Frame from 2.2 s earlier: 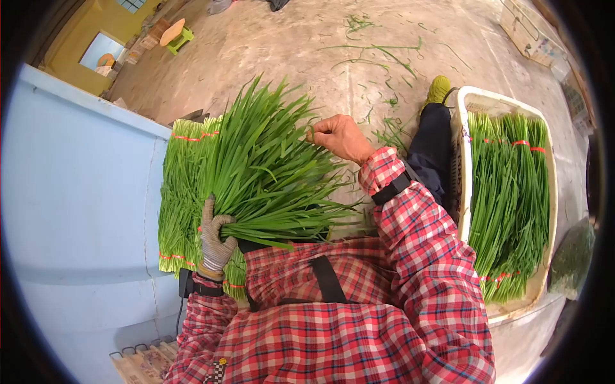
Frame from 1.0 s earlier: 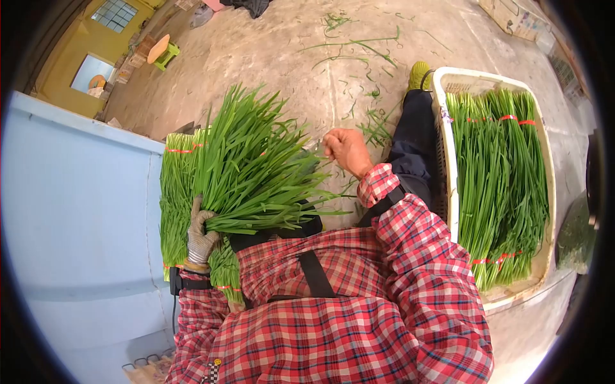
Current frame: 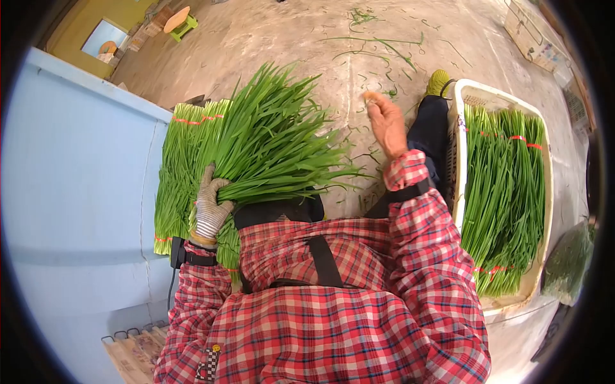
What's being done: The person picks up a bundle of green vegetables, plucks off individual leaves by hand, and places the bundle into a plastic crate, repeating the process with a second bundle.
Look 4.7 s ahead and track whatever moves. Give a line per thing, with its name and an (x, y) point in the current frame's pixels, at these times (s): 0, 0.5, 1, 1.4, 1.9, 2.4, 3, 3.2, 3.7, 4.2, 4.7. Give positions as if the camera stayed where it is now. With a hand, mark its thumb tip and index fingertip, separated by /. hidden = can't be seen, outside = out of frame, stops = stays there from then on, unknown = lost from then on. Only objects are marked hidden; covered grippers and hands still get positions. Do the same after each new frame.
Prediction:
bundle of green chives with red tie: (258, 156) (263, 152) (264, 151) (265, 149) (249, 160) (249, 163) (251, 159) (251, 158) (255, 175) (255, 170) (252, 170)
left hand: (230, 203)/(227, 184) (232, 197)/(231, 177) (234, 192)/(231, 170) (237, 187)/(231, 166) (247, 213)/(244, 185) (250, 210)/(242, 182) (253, 208)/(243, 181) (254, 206)/(243, 179) (261, 229)/(254, 203) (256, 229)/(245, 203) (255, 231)/(243, 207)
right hand: (367, 106)/(360, 110) (351, 146)/(347, 141) (356, 124)/(353, 129) (338, 155)/(337, 152) (394, 132)/(390, 130) (320, 163)/(321, 166) (294, 207)/(294, 194) (289, 208)/(290, 198) (371, 161)/(367, 165) (399, 100)/(400, 96) (355, 83)/(351, 84)

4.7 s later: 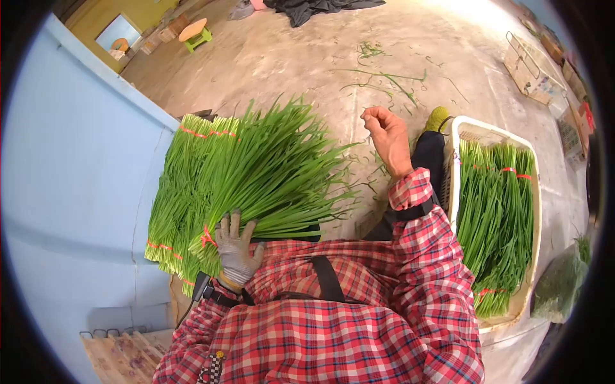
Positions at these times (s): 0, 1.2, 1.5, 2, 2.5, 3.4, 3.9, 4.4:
right hand: (369, 117)/(365, 117) (338, 108)/(331, 104) (329, 112)/(330, 112) (353, 85)/(353, 85) (327, 94)/(321, 80) (306, 91)/(306, 97) (302, 103)/(298, 103) (298, 95)/(297, 95)

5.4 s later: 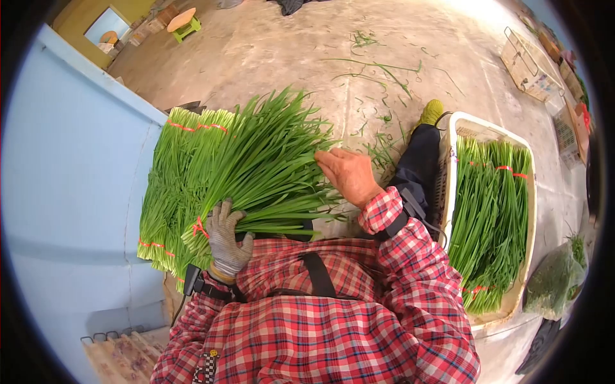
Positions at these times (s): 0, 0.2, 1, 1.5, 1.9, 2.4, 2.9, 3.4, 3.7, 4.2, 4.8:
bundle of green chives with red tie: (255, 178) (256, 179) (265, 184) (264, 182) (264, 182) (264, 179) (264, 180) (266, 180) (266, 178) (260, 181) (273, 181)
left hand: (249, 236)/(241, 210) (249, 236)/(239, 210) (241, 241)/(237, 221) (242, 240)/(237, 220) (242, 240)/(237, 219) (243, 236)/(237, 217) (238, 238)/(234, 218) (238, 237)/(235, 218) (237, 235)/(235, 217) (248, 236)/(245, 213) (224, 187)/(221, 173)
right hand: (322, 165)/(320, 157) (348, 169)/(344, 167) (350, 114)/(344, 108) (314, 126)/(308, 116) (310, 125)/(309, 119) (308, 120)/(306, 123) (345, 87)/(344, 78) (300, 107)/(299, 104) (330, 87)/(325, 88) (287, 204)/(284, 184) (272, 241)/(259, 222)

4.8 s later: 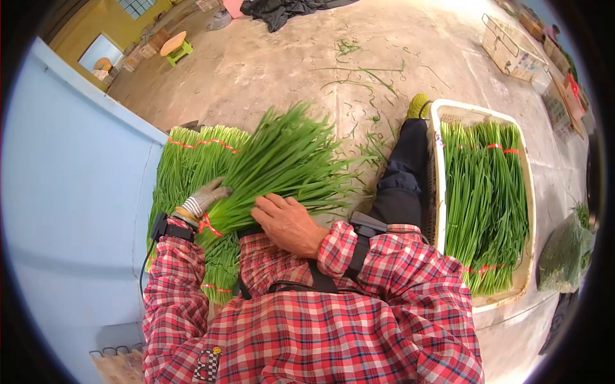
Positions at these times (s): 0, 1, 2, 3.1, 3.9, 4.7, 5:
bundle of green chives with red tie: (269, 178) (266, 185) (258, 186) (224, 177) (152, 106) (144, 110) (155, 102)
left hand: (225, 188)/(222, 179) (225, 206)/(229, 199) (287, 227)/(283, 201) (180, 217)/(185, 183) (96, 118)/(107, 104) (89, 123)/(98, 114) (96, 121)/(105, 107)
right hand: (270, 229)/(257, 212) (275, 246)/(259, 220) (262, 225)/(253, 184) (264, 199)/(248, 177) (340, 127)/(327, 118) (300, 155)/(295, 140) (252, 159)/(249, 138)

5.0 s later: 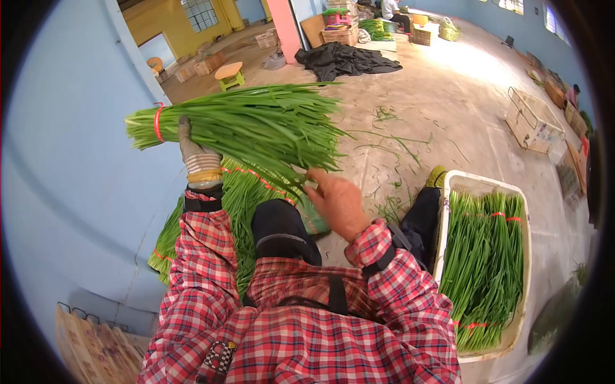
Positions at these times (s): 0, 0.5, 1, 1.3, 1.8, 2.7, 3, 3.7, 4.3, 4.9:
bundle of green chives with red tie: (238, 125) (284, 132) (512, 178) (520, 245) (488, 248) (484, 244) (478, 250) stops
left hand: (183, 118)/(193, 111) (270, 117)/(283, 104) (482, 196)/(477, 148) (384, 200)/(387, 192) (347, 232)/(347, 229) (346, 239)/(347, 237) (348, 240)/(348, 237) (340, 243)/(342, 238) (334, 226)/(337, 221) (338, 228)/(341, 224)
right hand: (312, 191)/(313, 176) (334, 172)/(386, 100) (520, 228)/(541, 181) (526, 256)/(545, 229) (484, 247)/(502, 229) (496, 230)/(508, 219) (480, 227)/(490, 211) (459, 241)/(466, 226) (382, 279)/(383, 277) (468, 313)/(467, 309)

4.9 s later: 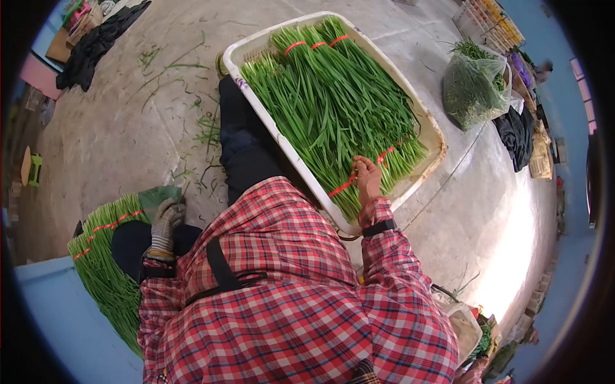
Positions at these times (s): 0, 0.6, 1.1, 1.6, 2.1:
right hand: (357, 160)/(353, 157) (345, 150)/(343, 152) (349, 149)/(351, 151) (379, 154)/(379, 151) (376, 148)/(376, 149)

